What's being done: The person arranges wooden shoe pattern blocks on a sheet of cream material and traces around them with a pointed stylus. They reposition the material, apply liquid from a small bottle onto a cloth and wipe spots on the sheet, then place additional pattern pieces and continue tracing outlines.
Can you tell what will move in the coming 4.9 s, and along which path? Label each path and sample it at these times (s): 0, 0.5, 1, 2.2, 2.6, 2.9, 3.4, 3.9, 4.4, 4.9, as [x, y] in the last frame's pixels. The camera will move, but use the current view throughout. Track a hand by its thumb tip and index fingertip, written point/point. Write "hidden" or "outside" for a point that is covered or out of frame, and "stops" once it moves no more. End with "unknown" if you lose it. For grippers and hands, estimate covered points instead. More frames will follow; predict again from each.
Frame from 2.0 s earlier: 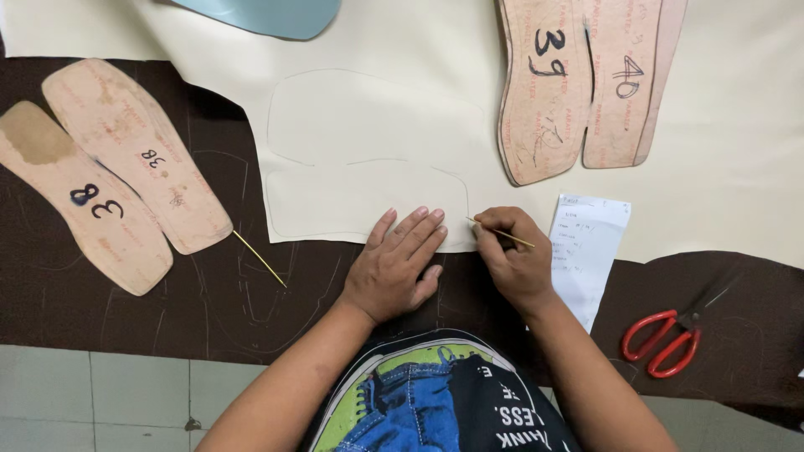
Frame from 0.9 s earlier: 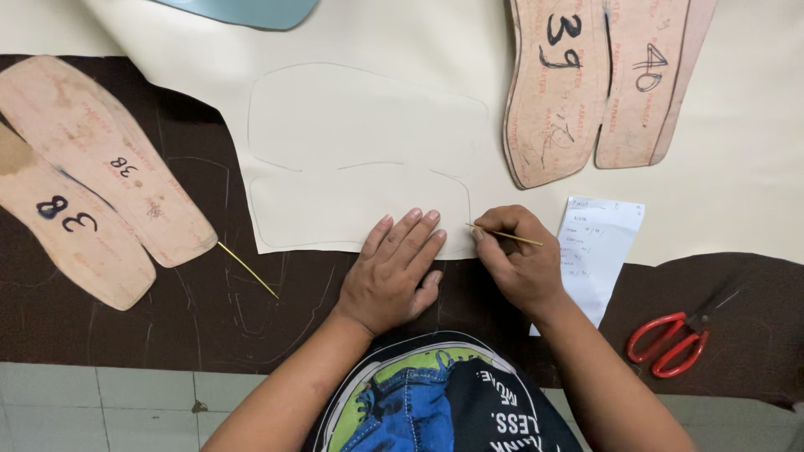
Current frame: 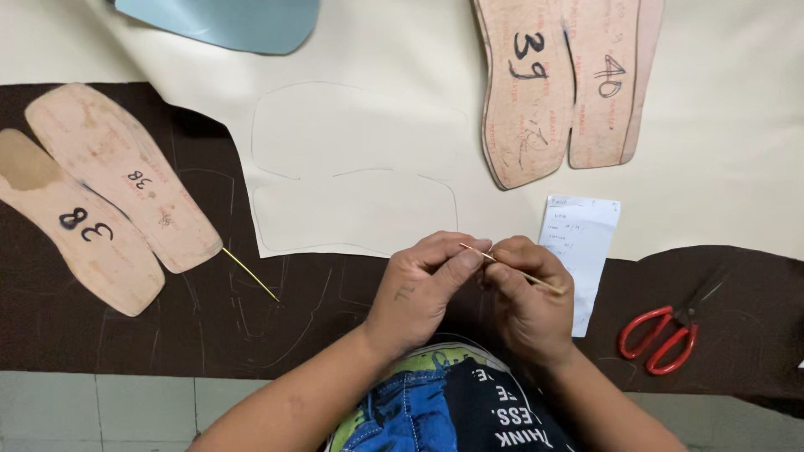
thin yellow stylus: [513, 269] [445, 264] hidden hidden hidden hidden hidden hidden hidden hidden
red-handled scissors: [676, 321] [676, 320] [729, 315] [512, 312] [500, 311] [494, 309] [488, 303] [481, 304] [486, 312] [482, 326]
left hand: [474, 259]/[490, 257] [453, 241]/[474, 226] [439, 237]/[452, 251] [452, 258]/[457, 248] [446, 258]/[452, 249] [441, 258]/[450, 249] [433, 253]/[443, 246] [432, 260]/[443, 250] [430, 267]/[438, 263] [414, 295]/[411, 286]
right hand: [493, 273]/[500, 259] [658, 311]/[703, 321] [695, 319]/[715, 320] [503, 344]/[513, 296] [492, 343]/[500, 293] [487, 339]/[494, 292] [479, 332]/[490, 283] [478, 337]/[487, 286] [494, 337]/[494, 286] [501, 348]/[494, 302]

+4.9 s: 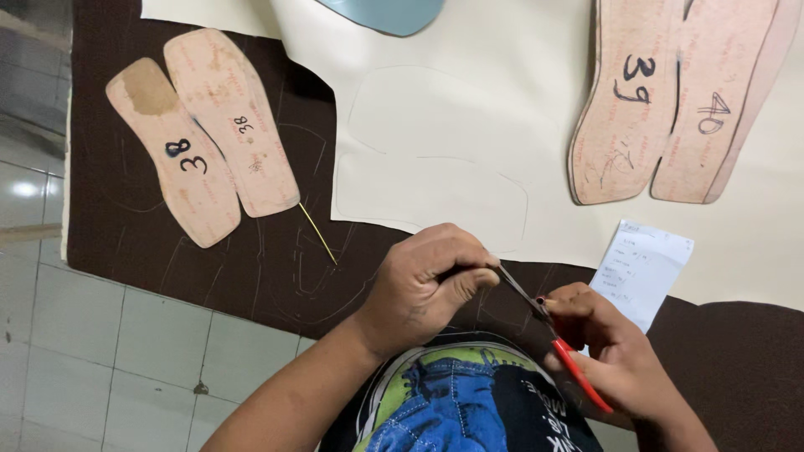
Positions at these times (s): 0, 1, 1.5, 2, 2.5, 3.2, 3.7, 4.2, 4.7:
thin yellow stylus: hidden hidden hidden [493, 292] [559, 317] [566, 254] [549, 251] [558, 270] [530, 266]
red-handled scissors: [550, 326] [553, 323] [545, 319] [767, 280] [777, 287] stops
left hand: [495, 280]/[491, 272] [496, 290]/[493, 281] [497, 278]/[501, 274] [485, 260]/[481, 259] [513, 289]/[502, 304] [483, 286]/[477, 281] [454, 269]/[447, 270] [454, 267]/[449, 263] [370, 252]/[368, 245]
right hand: [548, 358]/[547, 312] [547, 353]/[546, 307] [532, 348]/[539, 300] [759, 304]/[803, 307] [556, 330]/[537, 307] [547, 253]/[539, 240] [528, 245]/[533, 236] [551, 259]/[530, 266] [510, 276]/[521, 250]

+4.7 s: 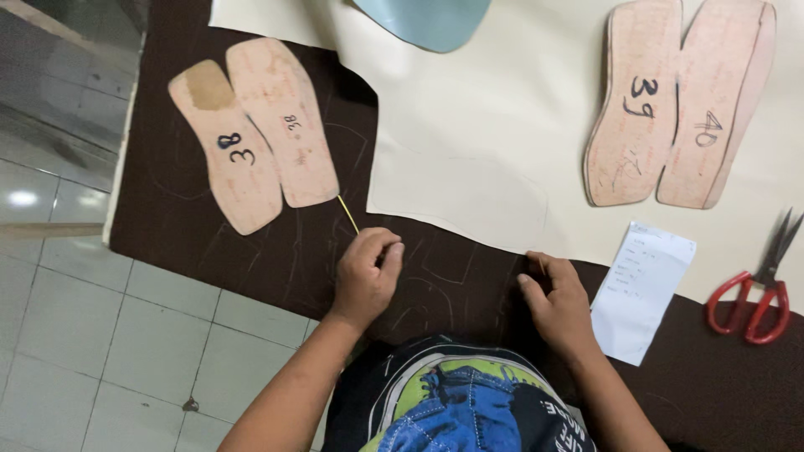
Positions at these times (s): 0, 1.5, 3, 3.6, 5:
cream material sheet: [509, 119] [501, 90] [509, 139] [541, 89] [541, 89]
white material roll: hidden hidden outside outside [455, 74]
left hand: [397, 246]/[395, 240] outside [189, 73]/[159, 44] outside [389, 211]/[400, 181]
right hand: [525, 276]/[535, 253] [578, 244]/[568, 253] [623, 329]/[609, 341] outside outside

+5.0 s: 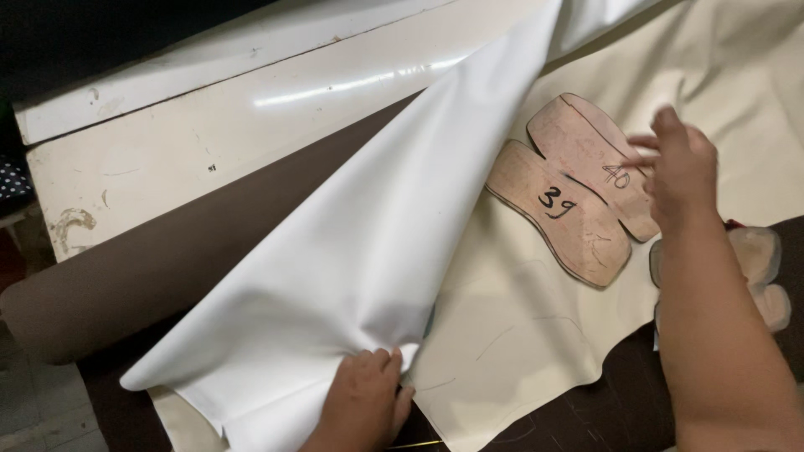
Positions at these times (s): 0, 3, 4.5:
light blue material piece: [310, 243] [310, 243] [793, 238]
white material roll: [371, 245] [275, 144] [275, 144]
left hand: [409, 398]/[397, 363] [89, 244]/[34, 222] [513, 273]/[490, 247]
right hand: [664, 96]/[647, 117] [430, 165]/[438, 142] [799, 267]/[803, 256]

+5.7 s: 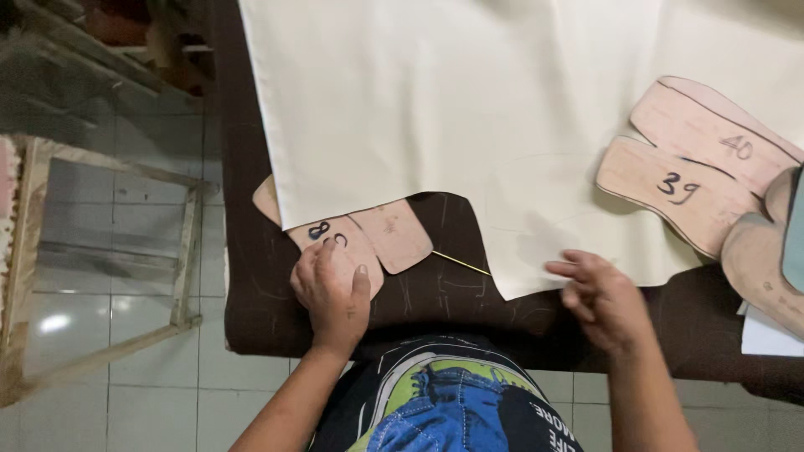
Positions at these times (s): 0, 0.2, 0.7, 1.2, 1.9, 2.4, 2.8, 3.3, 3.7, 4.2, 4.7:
thin yellow stylus: [461, 262] [459, 253] [442, 268] [452, 285] stops
size 38 shoe pattern: [352, 239] [355, 243] [191, 264] [401, 157] [418, 86] [420, 119] [372, 133] [374, 136] [374, 136] [376, 136] [382, 138]
cream material sheet: [534, 119] [534, 119] [534, 119] [534, 119] [560, 106] [552, 129] stops
left hand: [363, 273]/[332, 244] [333, 267]/[304, 258] [209, 315]/[204, 297] [351, 258]/[332, 239] [296, 204]/[285, 197] [321, 211]/[303, 179] [315, 210]/[300, 178] [310, 210]/[300, 183] [309, 211]/[301, 184] [305, 210]/[301, 186] [304, 210]/[293, 189]
right hand: [587, 260]/[569, 257] [459, 272]/[464, 253] [437, 281]/[445, 265] [467, 220]/[474, 212] [409, 157]/[417, 137] [481, 156]/[523, 133] [445, 174]/[463, 150] [471, 170]/[466, 151] [525, 170]/[525, 163] [467, 191]/[470, 168] [464, 191]/[468, 167]

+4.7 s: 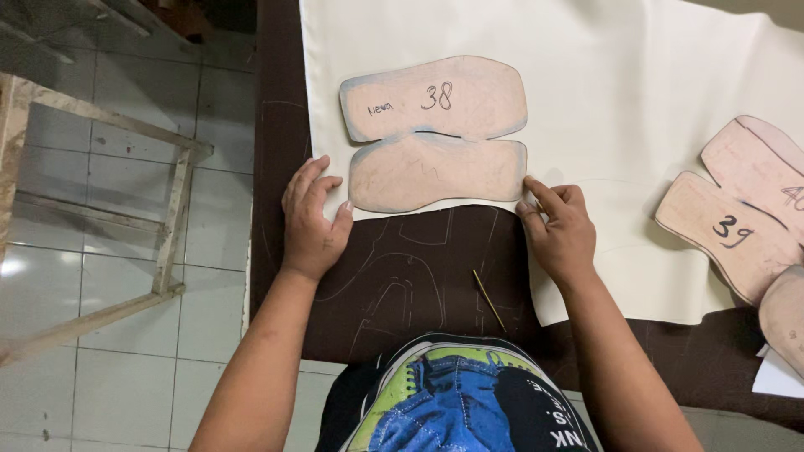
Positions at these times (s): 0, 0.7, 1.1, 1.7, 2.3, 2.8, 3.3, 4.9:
size 39/40 shoe pattern: [741, 206] [741, 206] [741, 206] [741, 206] outside outside outside hidden
left hand: [348, 207]/[339, 184] [345, 208]/[344, 189] [347, 207]/[346, 188] [351, 208]/[349, 187] [385, 215]/[376, 189] [582, 322]/[585, 290] [610, 320]/[614, 284] [374, 364]/[360, 328]
right hand: [520, 205]/[527, 180] [521, 206]/[527, 180] [522, 206]/[528, 180] [616, 219]/[630, 201] [770, 176]/[770, 164] [777, 221]/outside [777, 220]/[787, 190] unknown

